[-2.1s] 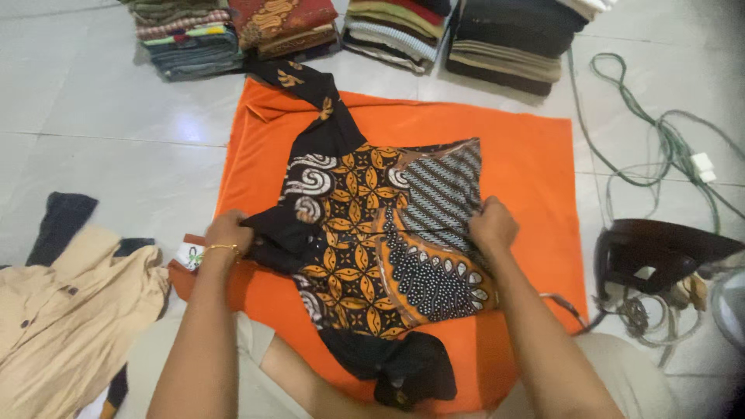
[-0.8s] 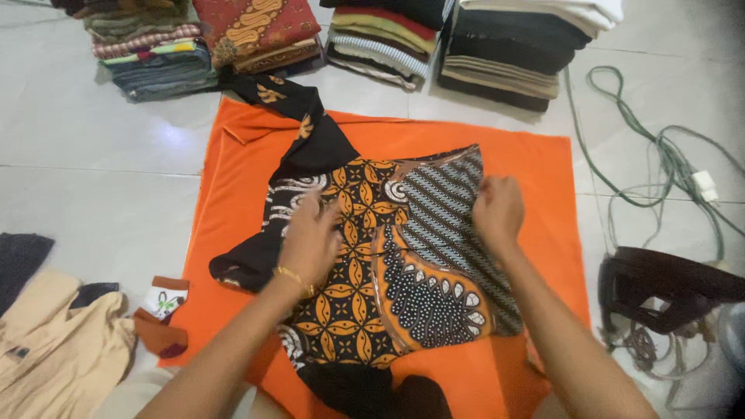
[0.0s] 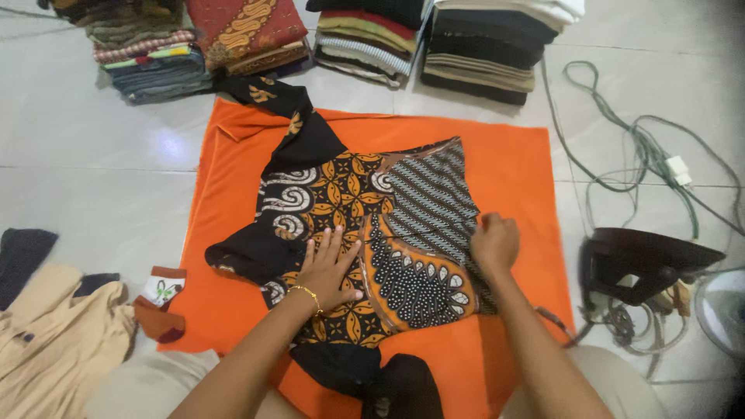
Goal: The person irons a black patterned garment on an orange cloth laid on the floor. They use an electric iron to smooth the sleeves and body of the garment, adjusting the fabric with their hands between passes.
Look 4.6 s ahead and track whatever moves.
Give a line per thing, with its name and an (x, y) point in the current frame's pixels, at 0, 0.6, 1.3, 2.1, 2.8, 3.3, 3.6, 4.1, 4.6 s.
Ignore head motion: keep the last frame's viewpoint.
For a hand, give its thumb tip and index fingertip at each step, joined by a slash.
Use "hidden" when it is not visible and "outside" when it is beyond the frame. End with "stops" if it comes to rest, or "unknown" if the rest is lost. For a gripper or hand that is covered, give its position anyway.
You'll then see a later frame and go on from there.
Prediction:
left hand: (362, 299)/(359, 240) (361, 298)/(358, 240) (362, 299)/(359, 241) (361, 297)/(358, 239) (394, 329)/(396, 326) (376, 239)/(376, 231) (302, 174)/(279, 153) (302, 176)/(272, 151) (355, 233)/(345, 198)
right hand: (478, 222)/(482, 217) (455, 222)/(469, 221) (418, 220)/(417, 216) (491, 210)/(496, 206) (482, 283)/(483, 287) (481, 196)/(486, 200) (460, 161)/(473, 146) (425, 159)/(427, 149) (448, 203)/(470, 179)

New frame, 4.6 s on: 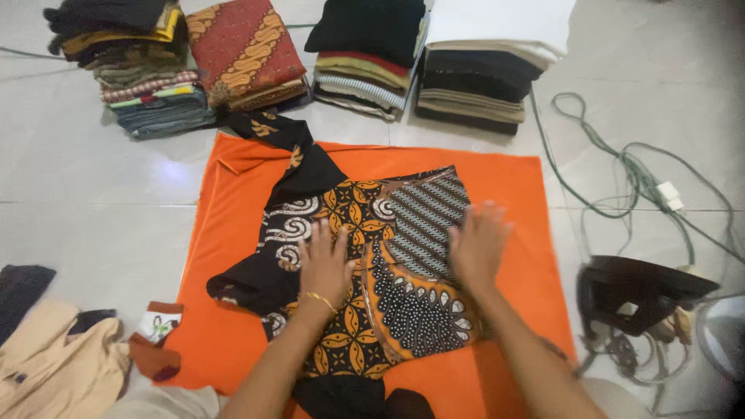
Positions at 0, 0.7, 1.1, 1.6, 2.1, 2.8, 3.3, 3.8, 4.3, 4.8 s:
black electric iron: (638, 293) (638, 293) (631, 274) (618, 259) (366, 356) (326, 344) (341, 350) (397, 329) (449, 313) (470, 307)
left hand: (355, 262)/(345, 227) (343, 321)/(321, 285) (385, 362)/(367, 325) (325, 350)/(309, 354) (272, 337)/(261, 347) (273, 313)/(260, 327) (267, 309)/(252, 314) (265, 309)/(249, 312) stops
right hand: (447, 232)/(468, 208) (485, 303)/(517, 284) (573, 293)/(624, 319) (593, 284)/(616, 285) (365, 352)/(375, 327) (313, 338)/(330, 317) (325, 346)/(343, 328) (386, 306)/(407, 296) (440, 283)/(464, 283) (467, 277)/(491, 279)

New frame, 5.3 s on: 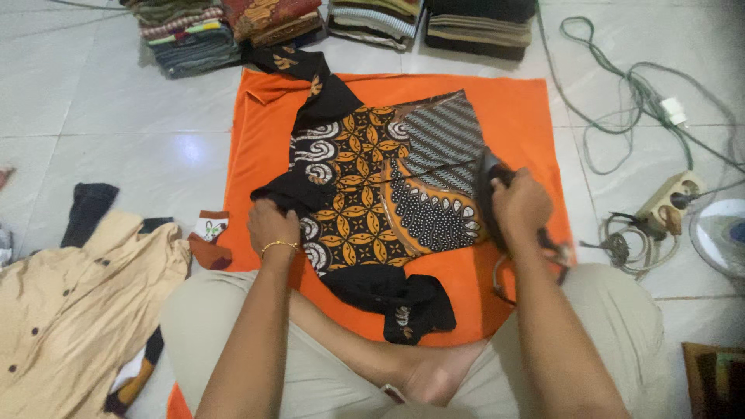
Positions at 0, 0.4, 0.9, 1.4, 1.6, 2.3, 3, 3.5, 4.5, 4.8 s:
black electric iron: (501, 198) (403, 237) (485, 195) (369, 150) (365, 148) (328, 143) (386, 131) (448, 117) (371, 156) (375, 156)
left hand: (292, 212)/(275, 206) (345, 247)/(338, 234) (314, 199)/(309, 191) (279, 196)/(290, 179) (278, 190)/(289, 184) (295, 181)/(285, 180) (289, 183)/(282, 181) (288, 184)/(280, 184) (324, 206)/(308, 162) (309, 199)/(310, 162)
right hand: (493, 181)/(515, 183) (390, 231)/(405, 219) (472, 184)/(491, 177) (374, 146)/(369, 133) (368, 147)/(369, 139) (318, 148)/(333, 128) (374, 125)/(399, 110) (441, 103)/(466, 94) (362, 168)/(375, 153) (366, 167)/(380, 151)

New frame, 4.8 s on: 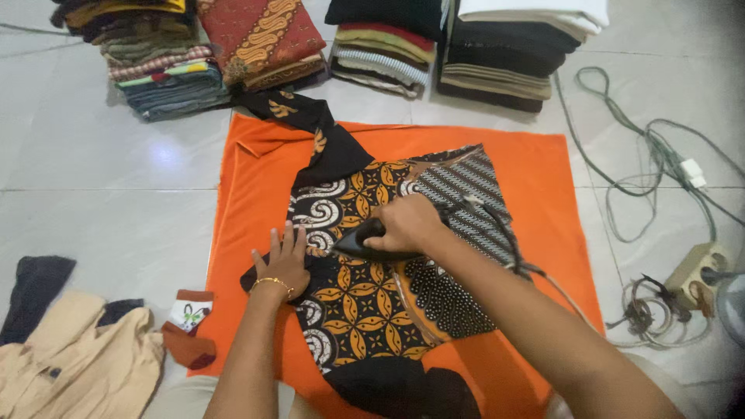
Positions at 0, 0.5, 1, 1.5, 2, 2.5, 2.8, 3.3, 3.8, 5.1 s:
black electric iron: (382, 239) (470, 195) (488, 219) (494, 284) (524, 286) (552, 276) stops
left hand: (300, 272)/(301, 227) (302, 268)/(298, 226) (391, 280)/(372, 238) (389, 287)/(367, 251) (361, 305)/(353, 264) (256, 270)/(246, 246) (271, 255)/(268, 239) (274, 237)/(284, 243) (269, 266)/(275, 270) (275, 266)/(266, 253)
right hand: (370, 246)/(385, 225) (455, 176)/(482, 169) (479, 188)/(503, 188) (478, 269)/(502, 261) (512, 251)/(538, 253) (432, 249)/(444, 231) (288, 268)/(297, 248) (330, 211)/(329, 211) (303, 266)/(288, 251) (307, 269)/(316, 254)

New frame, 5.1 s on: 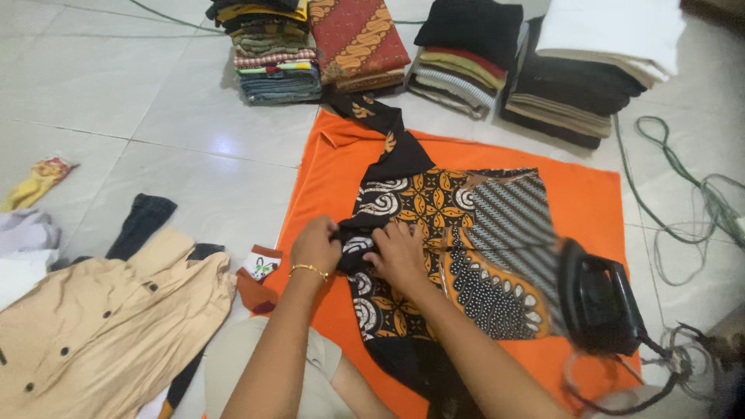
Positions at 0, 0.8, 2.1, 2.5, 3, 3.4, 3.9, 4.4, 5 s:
black electric iron: (598, 300) (591, 290) (404, 219) (413, 196) (385, 224) (363, 228) (419, 207) (434, 209) (434, 209)
left hand: (336, 246)/(331, 233) (354, 259)/(356, 250) (332, 232)/(337, 230) (329, 233)/(331, 230) (324, 239)/(312, 243) (323, 241)/(310, 249) (320, 241)/(313, 257) (334, 254)/(337, 253) (336, 242)/(333, 245)
right hand: (367, 252)/(377, 240) (599, 261)/(617, 260) (390, 219)/(412, 201) (396, 187)/(422, 175) (373, 220)/(396, 202) (345, 226)/(367, 209) (402, 203)/(419, 183) (374, 262)/(380, 267) (388, 281)/(396, 285)

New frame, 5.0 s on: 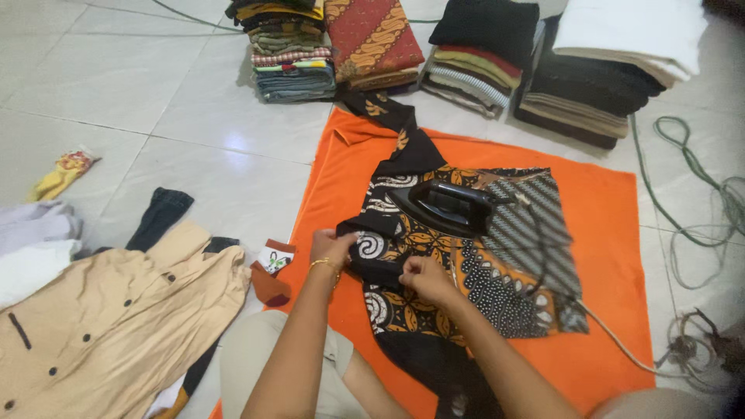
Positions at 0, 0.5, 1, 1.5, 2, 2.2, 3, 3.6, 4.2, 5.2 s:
black electric iron: (446, 207) (446, 207) (446, 207) (436, 210) (395, 272) (378, 265) (402, 279) (546, 306) (521, 300) (669, 283)
left hand: (350, 237)/(347, 240) (346, 242)/(345, 231) (360, 255)/(353, 252) (342, 249)/(339, 246) (338, 257)/(335, 259) (324, 245)/(320, 247) (331, 240)/(320, 230) (364, 282)/(334, 262) (357, 289)/(345, 275) (381, 314)/(370, 283)
right hand: (401, 277)/(408, 280) (403, 268)/(408, 267) (427, 228)/(426, 207) (447, 211)/(446, 196) (384, 272)/(404, 260) (364, 259)/(386, 252) (389, 277)/(409, 268) (538, 281)/(558, 284) (512, 277)/(536, 280) (676, 305)/(691, 311)

